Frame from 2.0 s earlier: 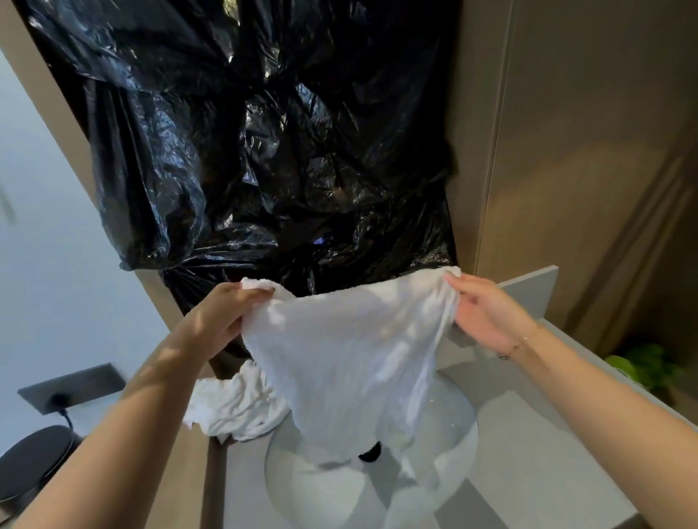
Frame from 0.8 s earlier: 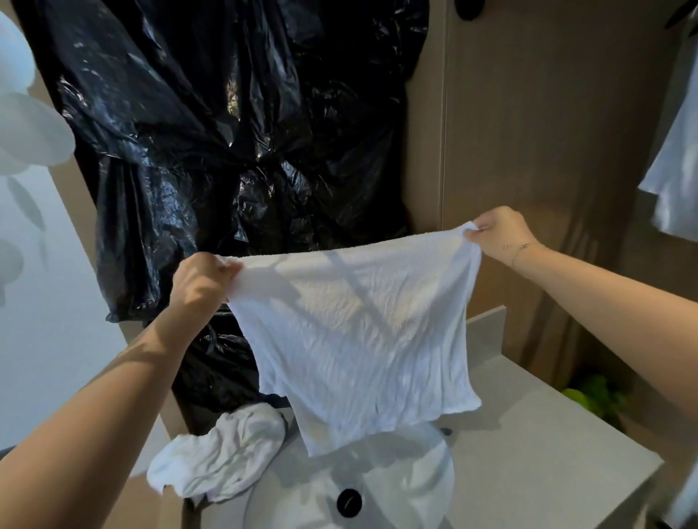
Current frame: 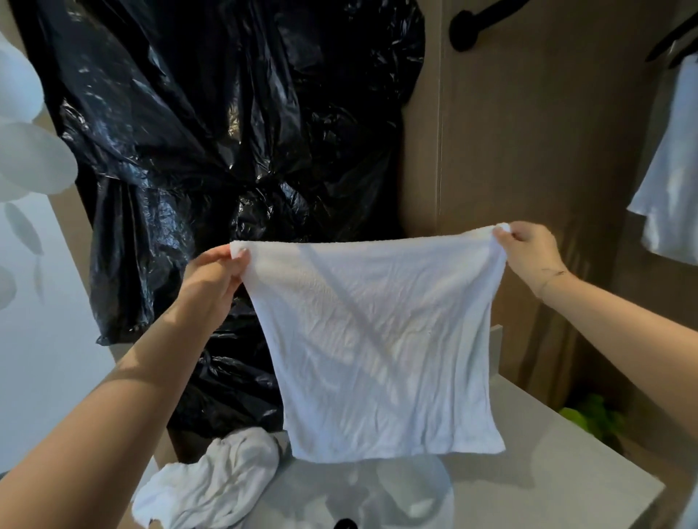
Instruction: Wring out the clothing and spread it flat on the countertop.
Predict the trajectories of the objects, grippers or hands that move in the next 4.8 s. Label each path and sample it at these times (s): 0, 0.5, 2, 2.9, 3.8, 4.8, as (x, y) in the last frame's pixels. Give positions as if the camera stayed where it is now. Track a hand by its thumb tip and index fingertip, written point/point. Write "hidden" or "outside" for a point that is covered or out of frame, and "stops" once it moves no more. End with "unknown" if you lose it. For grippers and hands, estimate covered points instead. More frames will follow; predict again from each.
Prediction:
white towel: (376, 344) (431, 322) (507, 294) (524, 483) (534, 466) (506, 437)
left hand: (249, 255)/(251, 250) (330, 206)/(338, 211) (385, 252)/(396, 256) (426, 478)/(439, 481) (499, 405)/(498, 417) (515, 429)/(484, 418)
right hand: (496, 225)/(492, 235) (536, 245)/(539, 254) (558, 213)/(548, 224) (539, 388)/(554, 399) (552, 426)/(537, 421) (524, 425)/(508, 409)

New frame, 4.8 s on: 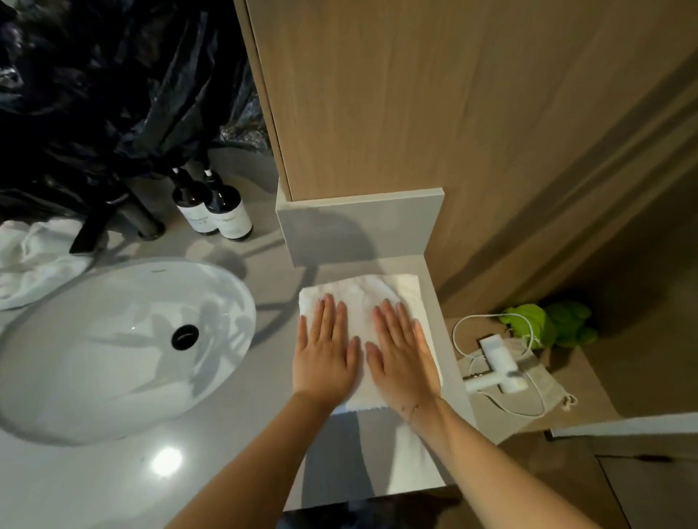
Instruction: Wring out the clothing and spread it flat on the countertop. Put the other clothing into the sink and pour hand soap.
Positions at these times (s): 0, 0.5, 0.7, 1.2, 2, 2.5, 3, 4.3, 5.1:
white towel: (363, 333) (362, 316) (369, 315) stops
stained white towel: (38, 260) (38, 260) (38, 260) (38, 260) (16, 272) (20, 283) (16, 280) (56, 327) (168, 353)
left hand: (354, 338)/(338, 306) (342, 314)/(327, 277) (268, 293)/(264, 254) (23, 325)/(31, 295) (33, 280)/(22, 257) (39, 292)/(16, 273) (28, 296)/(10, 273) outside (111, 315)/(124, 297)
right hand: (374, 338)/(380, 307) (364, 311)/(373, 281) (305, 297)/(314, 269) (76, 310)/(77, 287) (155, 358)/(169, 329) (165, 354)/(183, 337) (125, 202)/(120, 218) (64, 322)/(66, 315) (209, 244)/(232, 223)

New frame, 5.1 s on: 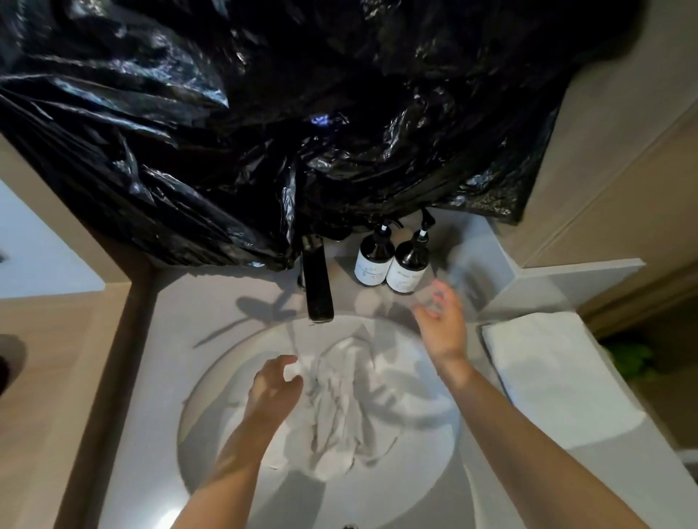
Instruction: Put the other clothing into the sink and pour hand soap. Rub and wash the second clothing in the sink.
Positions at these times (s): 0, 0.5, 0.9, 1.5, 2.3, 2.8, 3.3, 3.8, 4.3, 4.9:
stained white towel: (338, 409) (338, 409) (338, 409) (338, 409) (338, 409) (338, 409) (338, 409) (332, 409) (336, 410) (337, 389)
dark pump soap bottle with white label: (409, 264) (415, 286) (381, 400) (338, 428) (342, 417) (415, 343) (410, 266) stops
left hand: (294, 378)/(294, 356) (283, 382)/(290, 366) (262, 382)/(278, 363) (260, 353)/(286, 347) (261, 356)/(276, 335) (295, 366)/(304, 349) (299, 369)/(312, 359) (294, 403)/(305, 387) (334, 421)/(326, 415) (291, 412)/(299, 401)
right hand: (412, 303)/(430, 281) (400, 294)/(425, 270) (366, 408)/(375, 373) (324, 435)/(328, 400) (328, 424)/(336, 384) (391, 351)/(421, 323) (394, 279)/(420, 253) (358, 390)/(366, 371) (359, 382)/(354, 387) (343, 353)/(353, 368)

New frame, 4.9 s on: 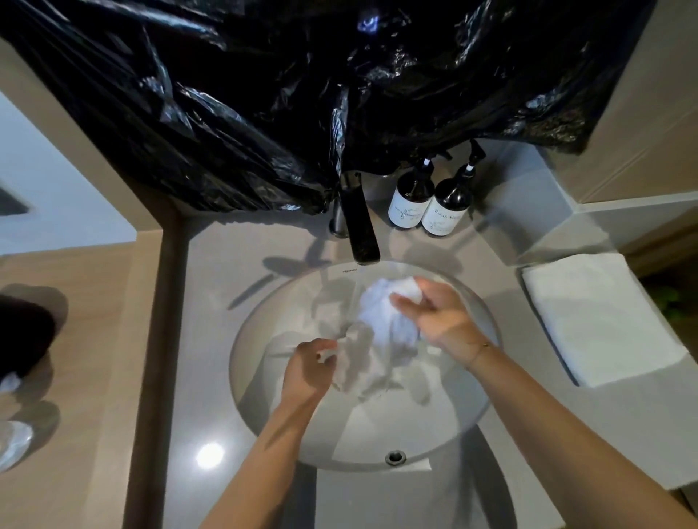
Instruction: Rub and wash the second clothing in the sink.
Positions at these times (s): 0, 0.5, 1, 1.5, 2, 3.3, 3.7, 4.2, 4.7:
stained white towel: (376, 333) (362, 355) (367, 360) (378, 326) (385, 296) (375, 349) (365, 336) (361, 353) (362, 354)
left hand: (332, 354)/(339, 345) (354, 341)/(357, 329) (363, 322)/(354, 320) (348, 333)/(348, 328) (333, 289)/(310, 317) (385, 324)/(383, 321) (335, 320)/(319, 320) (356, 336)/(351, 327) (360, 324)/(345, 321)
right hand: (389, 296)/(402, 309) (369, 345)/(367, 320) (377, 311)/(391, 308) (420, 246)/(418, 253) (489, 196)/(469, 211) (391, 307)/(387, 317) (412, 310)/(407, 308) (366, 333)/(366, 319) (369, 328)/(367, 318)

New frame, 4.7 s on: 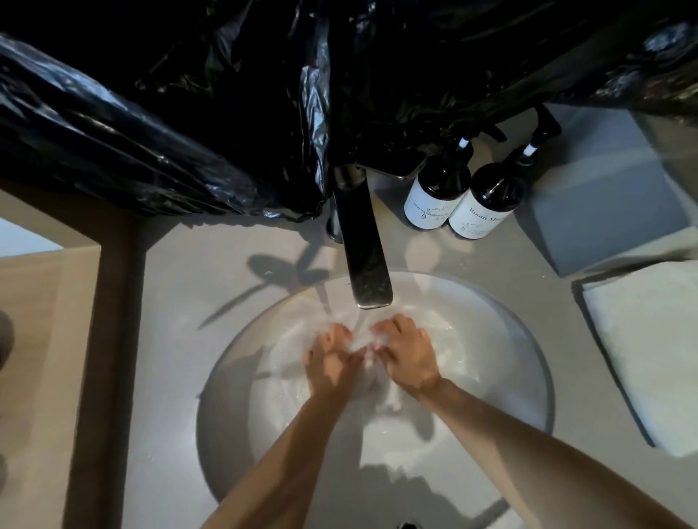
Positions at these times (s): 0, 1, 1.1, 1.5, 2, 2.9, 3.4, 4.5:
stained white towel: (371, 365) (376, 385) (377, 384) (365, 385) (367, 386) (380, 370) (358, 376) (383, 364)
left hand: (366, 345)/(350, 337) (370, 365)/(349, 383) (369, 364)/(350, 379) (302, 394)/(302, 395) (355, 377)/(343, 370) (365, 365)/(343, 374) (354, 370)/(345, 357) (374, 380)/(358, 376)
right hand: (379, 346)/(376, 333) (388, 378)/(410, 335) (390, 375)/(408, 345) (426, 388)/(427, 366) (367, 373)/(380, 363) (411, 329)/(402, 339) (365, 369)/(366, 341) (405, 371)/(397, 361)

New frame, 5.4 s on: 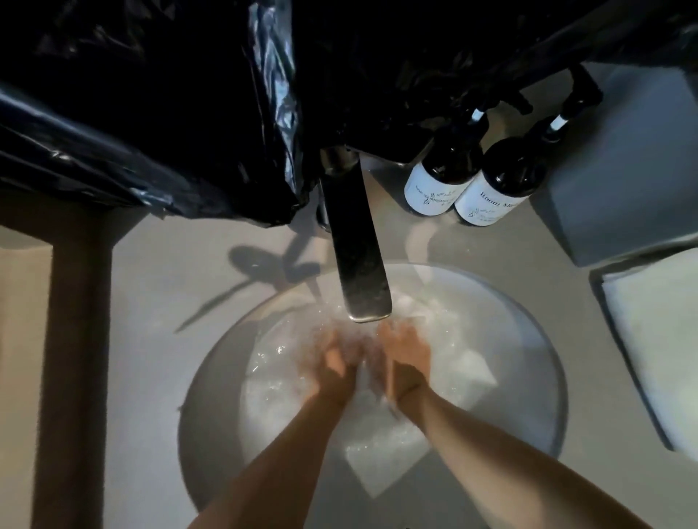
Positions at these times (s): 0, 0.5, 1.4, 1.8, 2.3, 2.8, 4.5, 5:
stained white towel: (369, 371) (361, 355) (366, 359) (380, 358) (369, 384) (364, 369) (368, 385) (367, 381)
right hand: (371, 333)/(374, 334) (389, 368)/(383, 362) (363, 320)/(366, 315) (388, 324)/(393, 313) (385, 368)/(392, 338) (377, 335)/(381, 322) (384, 397)/(387, 392) unknown

